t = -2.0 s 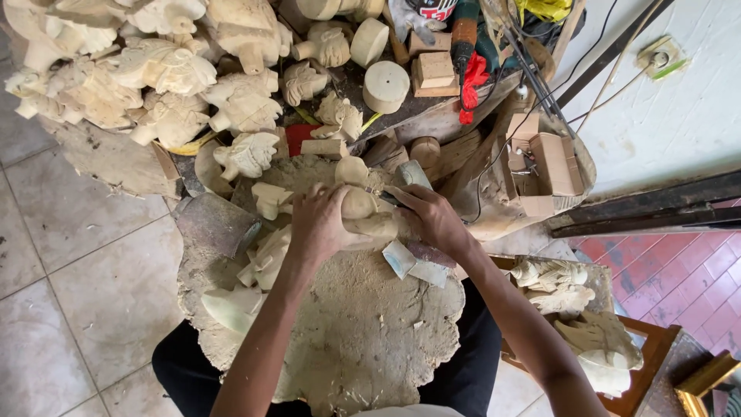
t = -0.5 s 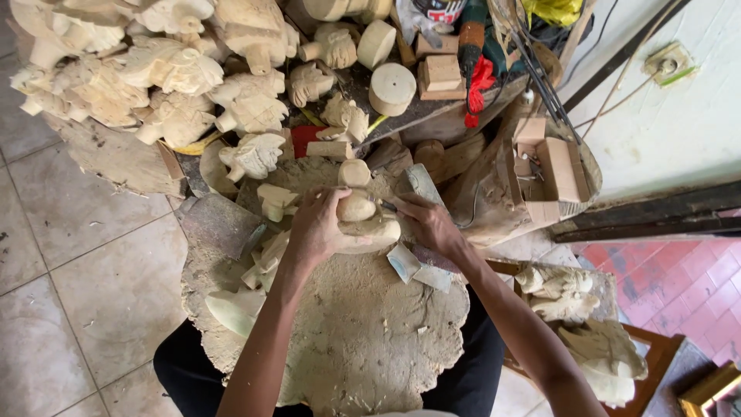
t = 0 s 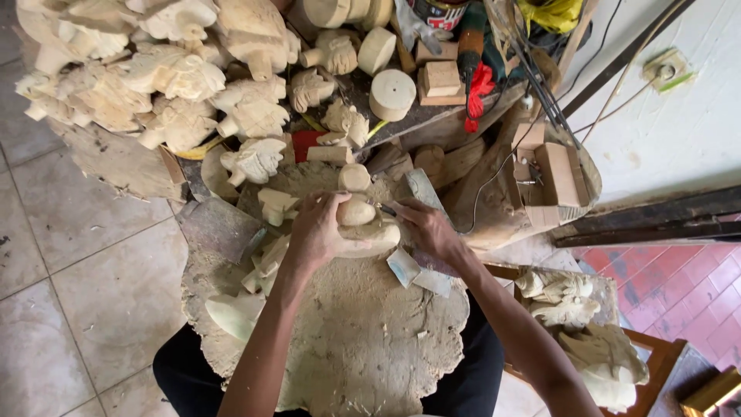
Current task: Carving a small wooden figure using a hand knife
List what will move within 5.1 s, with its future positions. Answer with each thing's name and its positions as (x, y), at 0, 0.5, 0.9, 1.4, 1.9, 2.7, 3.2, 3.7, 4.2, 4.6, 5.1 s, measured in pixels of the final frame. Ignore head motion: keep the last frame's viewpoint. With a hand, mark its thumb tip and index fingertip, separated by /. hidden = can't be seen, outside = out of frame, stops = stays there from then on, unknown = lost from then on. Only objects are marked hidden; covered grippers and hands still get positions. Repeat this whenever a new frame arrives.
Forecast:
corded rotary carving tool: (405, 217) (408, 220) (411, 217) (413, 217) (414, 218) (413, 215) (415, 217) (409, 208) (410, 220) (414, 226) (415, 229)
left hand: (365, 247)/(348, 199) (366, 247)/(349, 201) (367, 246)/(350, 201) (367, 245)/(349, 201) (366, 244)/(349, 201) (365, 244)/(351, 202) (367, 246)/(349, 203) (362, 249)/(346, 200) (360, 256)/(347, 201) (361, 262)/(349, 208) (363, 270)/(350, 214)
right hand: (399, 217)/(389, 204) (398, 220)/(386, 205) (391, 223)/(380, 216) (393, 224)/(383, 218) (398, 224)/(387, 216) (384, 221)/(371, 213) (387, 222)/(378, 212) (403, 208)/(394, 194) (399, 217)/(392, 204) (401, 224)/(391, 213) (400, 226)/(390, 214)

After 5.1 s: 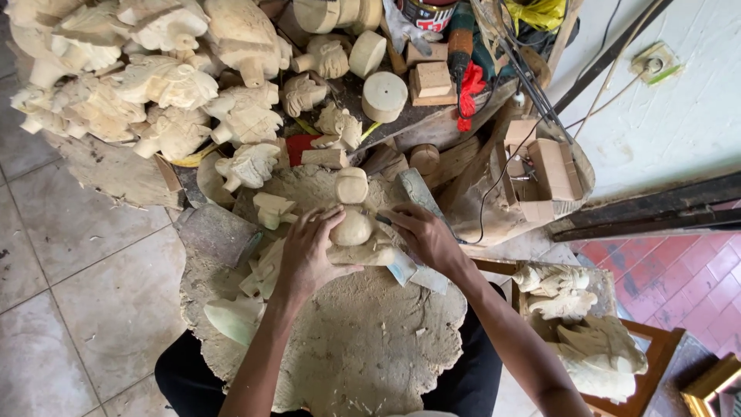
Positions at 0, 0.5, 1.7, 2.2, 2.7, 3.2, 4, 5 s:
right hand: (393, 225)/(383, 213) (395, 232)/(387, 221) (396, 236)/(390, 225) (396, 239)/(391, 230) (400, 242)/(392, 233) (401, 239)/(389, 232) (406, 231)/(391, 224) (401, 243)/(392, 233)

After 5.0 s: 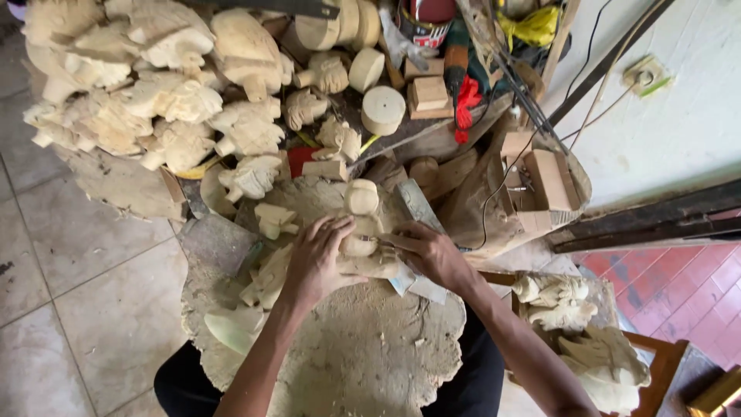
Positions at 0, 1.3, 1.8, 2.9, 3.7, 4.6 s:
left hand: (364, 279)/(353, 225) (361, 279)/(349, 222) (359, 281)/(347, 225) (363, 256)/(358, 209) (374, 276)/(367, 218) (361, 249)/(351, 217)
right hand: (398, 251)/(389, 242) (402, 242)/(392, 233) (400, 244)/(394, 235) (399, 233)/(396, 220) (404, 231)/(397, 216) (390, 233)/(385, 227)

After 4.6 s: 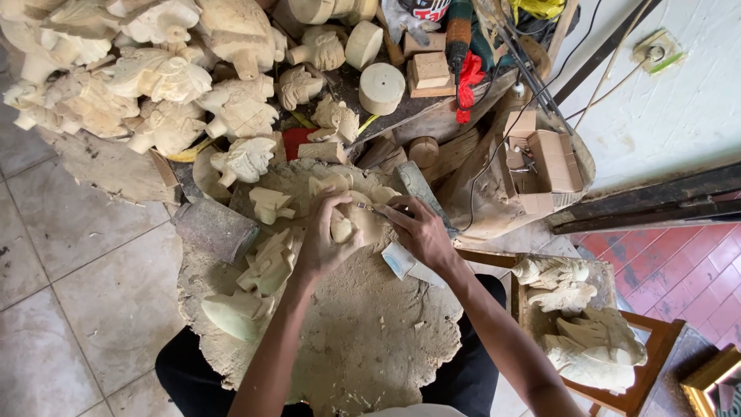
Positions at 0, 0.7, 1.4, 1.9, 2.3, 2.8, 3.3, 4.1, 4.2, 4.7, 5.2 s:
corded rotary carving tool: (408, 214) (404, 204) (405, 198) (404, 198) (404, 197) stops
left hand: (360, 234)/(349, 202) (347, 219)/(347, 195) (348, 218)/(347, 194) (348, 216)/(347, 192) (349, 216)/(349, 192) (349, 216)/(347, 192) (348, 217)/(346, 192) (347, 215)/(345, 190) (347, 217)/(346, 192) stops
right hand: (389, 218)/(384, 212) (386, 209)/(380, 206) (389, 204)/(378, 199) (389, 209)/(376, 200) (380, 204)/(370, 200) (385, 204)/(374, 201) (387, 201)/(375, 199) (381, 199)/(373, 201) stops

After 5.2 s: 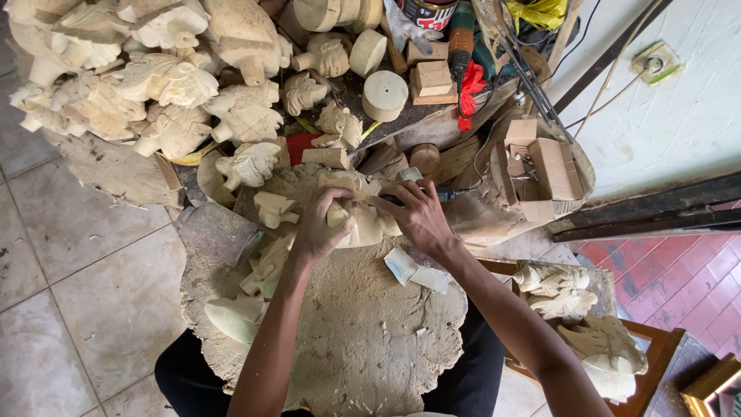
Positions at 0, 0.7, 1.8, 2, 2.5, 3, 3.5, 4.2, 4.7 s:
left hand: (357, 225)/(354, 197) (355, 222)/(352, 198) (355, 241)/(344, 183) (353, 242)/(345, 186) (354, 240)/(347, 189) (351, 240)/(346, 189) (349, 241)/(344, 191) (352, 252)/(345, 194) (352, 253)/(345, 196)

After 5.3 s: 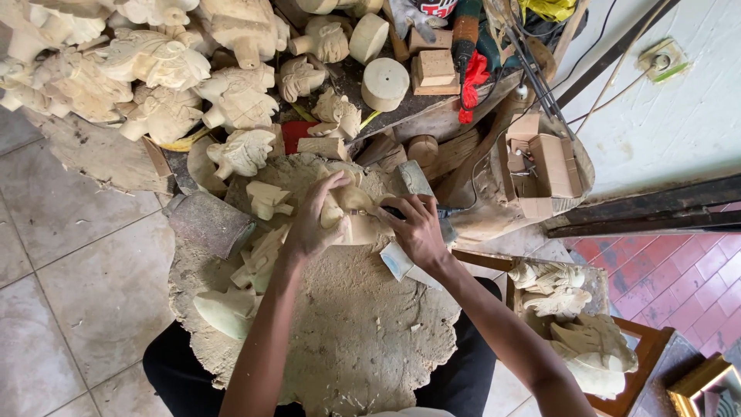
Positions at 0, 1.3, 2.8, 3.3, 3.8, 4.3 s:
corded rotary carving tool: (411, 212) (407, 201) (405, 192) (410, 190) (412, 188) (409, 196)
left hand: (345, 225)/(342, 172) (343, 217)/(346, 191) stops
right hand: (388, 217)/(377, 215) (392, 205)/(377, 202) (385, 202)/(374, 194) (384, 204)/(376, 198) (386, 201)/(376, 194) (381, 208)/(372, 204)

